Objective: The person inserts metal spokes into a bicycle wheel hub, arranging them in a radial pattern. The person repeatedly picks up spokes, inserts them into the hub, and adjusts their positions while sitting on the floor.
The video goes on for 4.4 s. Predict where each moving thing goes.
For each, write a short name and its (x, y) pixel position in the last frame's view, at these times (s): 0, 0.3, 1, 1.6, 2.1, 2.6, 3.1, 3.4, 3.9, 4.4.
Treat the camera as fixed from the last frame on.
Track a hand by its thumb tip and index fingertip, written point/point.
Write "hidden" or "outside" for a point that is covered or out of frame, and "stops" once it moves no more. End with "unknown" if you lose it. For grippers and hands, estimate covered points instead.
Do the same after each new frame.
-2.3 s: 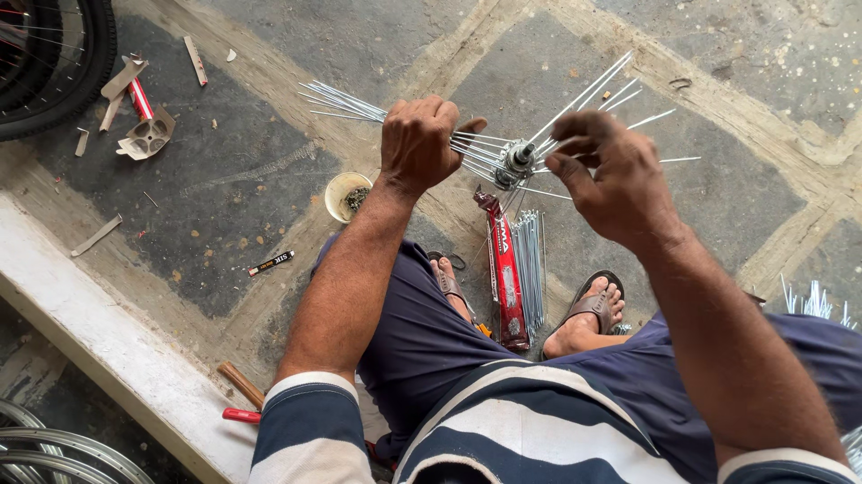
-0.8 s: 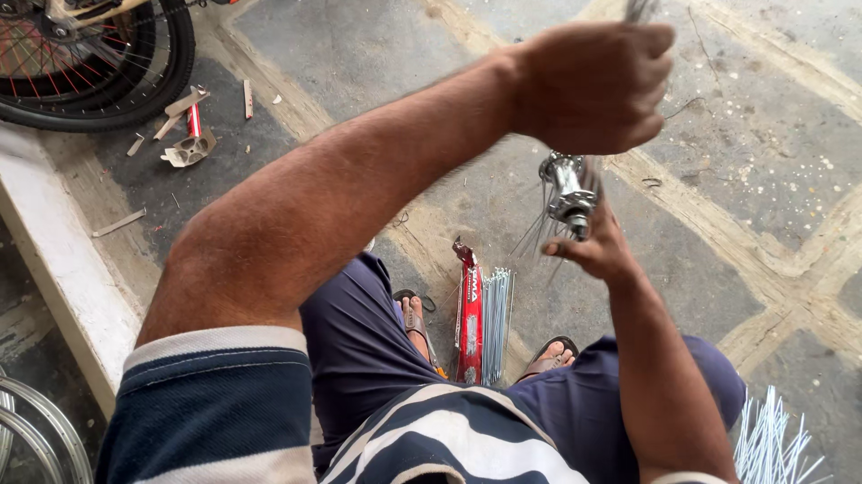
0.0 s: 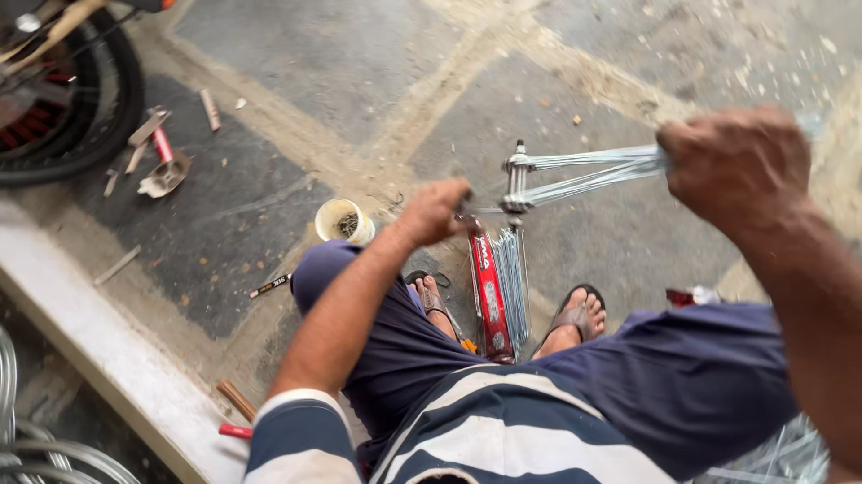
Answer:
silver wheel hub with threaded spokes: (517, 183) (515, 212) (412, 204) (410, 198) (411, 196) (424, 195) (426, 206) stops
small bunch of metal spokes: hidden hidden hidden hidden (567, 226) (648, 178) (541, 156) (517, 160) (502, 154) (446, 187)
left hand: (479, 222)/(463, 195) (518, 235)/(518, 198) (435, 159)/(416, 180) (426, 150)/(410, 176) (423, 145)/(407, 177) (418, 137)/(424, 162) (420, 140)/(429, 167) (423, 140)/(432, 167) (413, 136)/(428, 162) (412, 134)/(428, 161)
right hand: (690, 139)/(703, 168) (621, 138)/(640, 150) (539, 219)/(539, 210) (508, 293)/(515, 282) (550, 241)/(550, 240) (642, 195)/(624, 188) (504, 155)/(496, 162) (467, 168)/(464, 173) (463, 159)/(461, 170) (444, 184)/(446, 187)

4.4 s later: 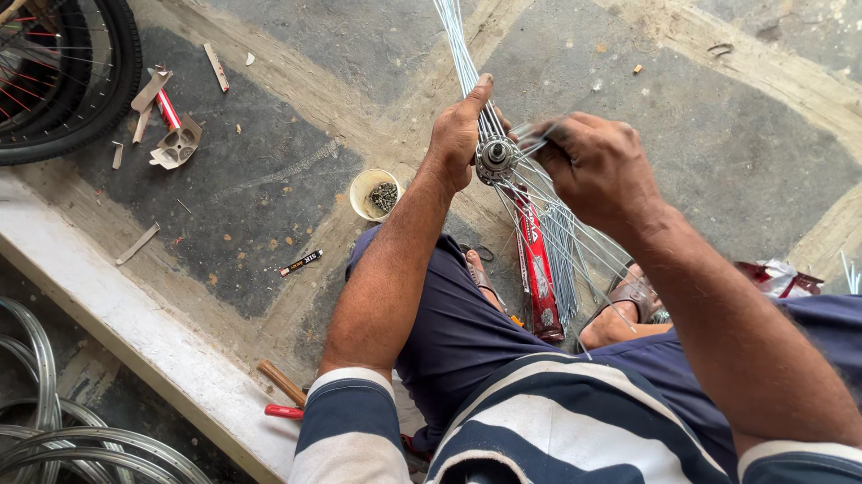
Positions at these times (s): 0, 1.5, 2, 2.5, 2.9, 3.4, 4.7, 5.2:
silver wheel hub with threaded spokes: (496, 159) (512, 141) stops
small bunch of metal spokes: (541, 138) (618, 53) (620, 76) (605, 105) (676, 97) (656, 81) (592, 119) (648, 66)
left hand: (482, 81)/(497, 111) (482, 67)/(496, 104) (477, 66)/(494, 105) stops
right hand: (542, 135)/(540, 138) (588, 66)/(593, 77) (605, 77)/(603, 59) (559, 109)/(559, 104) (698, 70)/(687, 71) (630, 82)/(622, 88) (567, 126)/(569, 114) (600, 76)/(602, 65)

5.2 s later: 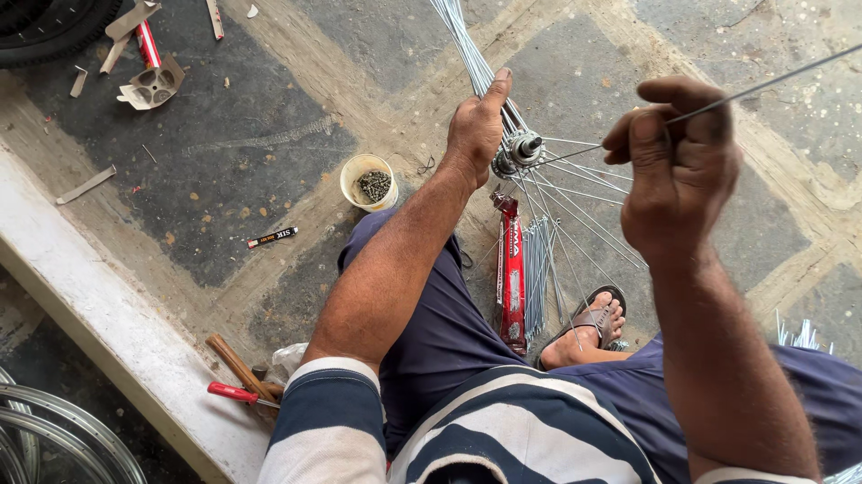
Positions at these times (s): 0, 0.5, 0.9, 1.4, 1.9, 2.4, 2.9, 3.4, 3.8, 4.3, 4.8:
silver wheel hub with threaded spokes: (519, 153) (508, 164) (518, 137) (519, 136) (494, 130) (498, 110) (509, 125) (511, 124) (499, 126) stops
single metal spoke: hidden hidden hidden hidden hidden (732, 147) (631, 156) hidden hidden hidden hidden
left hand: (501, 76)/(508, 117) (491, 83)/(497, 120) (487, 69)/(498, 89) (505, 92)/(515, 106) (457, 73)/(470, 89) (442, 54)/(470, 80) (452, 64)/(482, 93) (453, 66)/(484, 92) (449, 68)/(472, 94) (444, 63)/(459, 89) (444, 67)/(469, 97)
right hand: (648, 110)/(650, 101) (713, 126)/(714, 122) (621, 202)/(626, 200) (579, 228)/(578, 230) (558, 272)/(563, 263) (758, 163)/(775, 161) (587, 150)/(599, 144) (629, 149)/(643, 132) (575, 263)/(581, 261) (539, 283)/(550, 270) (499, 247)/(508, 241)

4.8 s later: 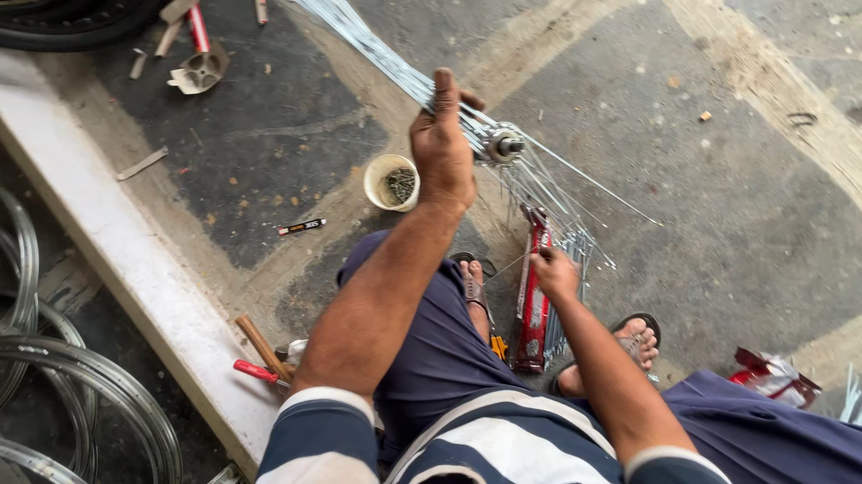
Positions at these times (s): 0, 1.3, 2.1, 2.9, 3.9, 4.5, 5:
silver wheel hub with threaded spokes: (500, 145) (537, 142) (540, 144) (541, 150) (549, 165) (575, 244) (685, 226)
single metal spoke: (536, 250) (811, 231) (618, 240) hidden hidden hidden hidden
left hand: (441, 78)/(476, 108) (477, 65)/(511, 97) (480, 67)/(516, 101) (489, 71)/(520, 103) (506, 78)/(532, 113) (624, 219)/(598, 208) (591, 228)/(600, 191)
right hand: (527, 253)/(539, 246) (727, 234)/(790, 231) (544, 199)/(549, 200) (570, 234)/(605, 212) (526, 229)/(558, 220) (602, 181)/(679, 77) (788, 219)/(772, 222)

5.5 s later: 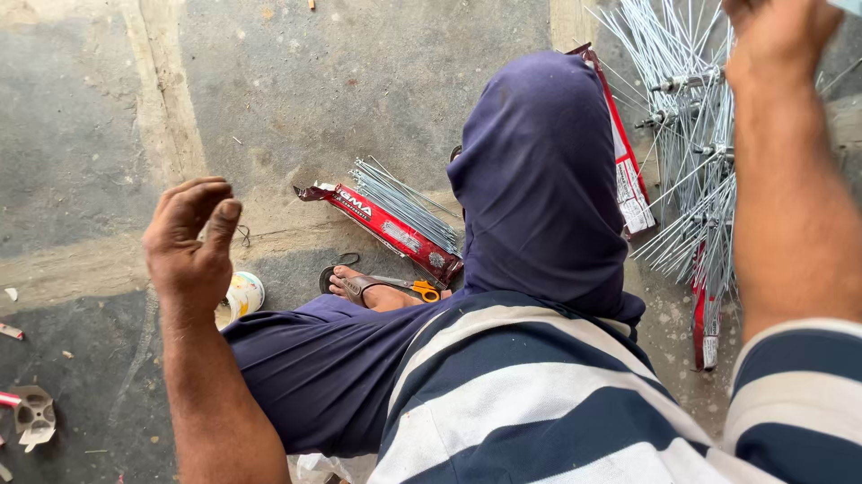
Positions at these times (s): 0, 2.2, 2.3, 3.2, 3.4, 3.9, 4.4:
large bunch of metal spokes: hidden hidden hidden hidden hidden (429, 87) (433, 104)
white plastic bag: (330, 469) hidden hidden (399, 401) (408, 388) (408, 365) (390, 390)
left hand: (239, 200)/(229, 188) (192, 287)/(179, 283) (176, 337)/(161, 333) (348, 442)/(337, 451) (355, 472)/(357, 472) (399, 367)/(394, 366) (386, 397)/(379, 402)

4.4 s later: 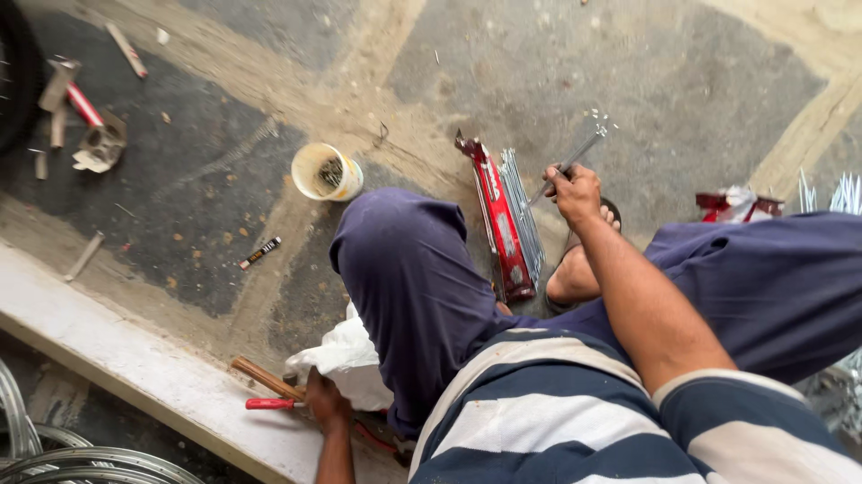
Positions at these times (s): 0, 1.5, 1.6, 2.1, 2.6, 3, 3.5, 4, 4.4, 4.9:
bare silver wheel hub: hidden (516, 111) (513, 117) (514, 128) (488, 115) (481, 106) (486, 109) (481, 113) stops
large bunch of metal spokes: (571, 161) (831, 22) (800, 31) (681, 78) (609, 125) (569, 156) (530, 141) (606, 190) (664, 155) (616, 115)
white plastic bag: (343, 360) hidden hidden hidden (317, 388) stops
left hand: (335, 363)/(323, 363) (517, 99)/(519, 74) (521, 104)/(524, 79) (527, 119)/(529, 96) (489, 102)/(494, 81) (477, 93)/(485, 72) (482, 94)/(491, 73) (480, 98)/(488, 76) (480, 99)/(488, 77) (484, 103)/(492, 82)
right hand: (550, 169)/(549, 172) (749, 29)/(716, 32) (738, 25)/(706, 32) (652, 33)/(610, 44) (563, 103)/(556, 118) (527, 147)/(523, 142) (497, 145)/(502, 146) (574, 168)/(566, 175) (623, 133)/(611, 133) (562, 89)/(552, 86)

